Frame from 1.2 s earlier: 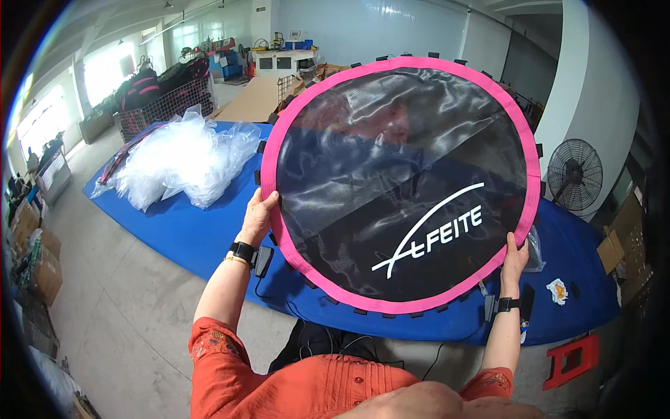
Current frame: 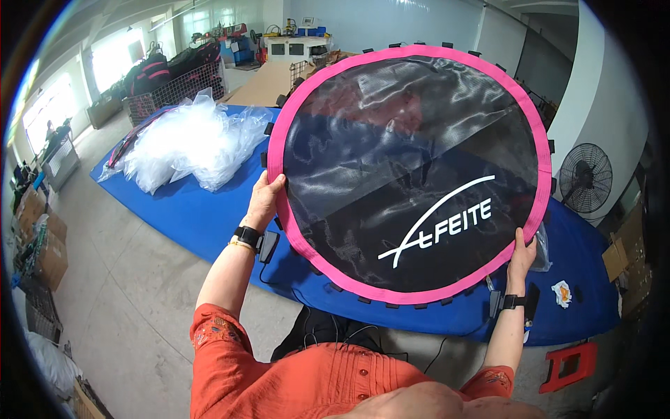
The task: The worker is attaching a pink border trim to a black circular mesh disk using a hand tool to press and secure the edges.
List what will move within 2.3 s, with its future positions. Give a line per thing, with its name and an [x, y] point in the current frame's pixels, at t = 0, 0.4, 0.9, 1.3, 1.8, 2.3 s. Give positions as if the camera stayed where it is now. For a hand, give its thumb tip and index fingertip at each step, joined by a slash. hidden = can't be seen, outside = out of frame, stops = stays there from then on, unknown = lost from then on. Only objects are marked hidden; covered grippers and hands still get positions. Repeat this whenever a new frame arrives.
black mesh disk with pink border: [410, 173] [410, 173] [411, 172] [397, 176] [350, 206] [355, 221]
left hand: [283, 175]/[284, 166] [283, 175]/[284, 165] [283, 174]/[285, 165] [278, 180]/[280, 173] [278, 222]/[281, 224] [298, 270]/[288, 267]
right hand: [519, 228]/[522, 223] [519, 228]/[521, 224] [519, 229]/[521, 224] [507, 219]/[514, 211] [421, 292]/[427, 264] [404, 315]/[404, 289]

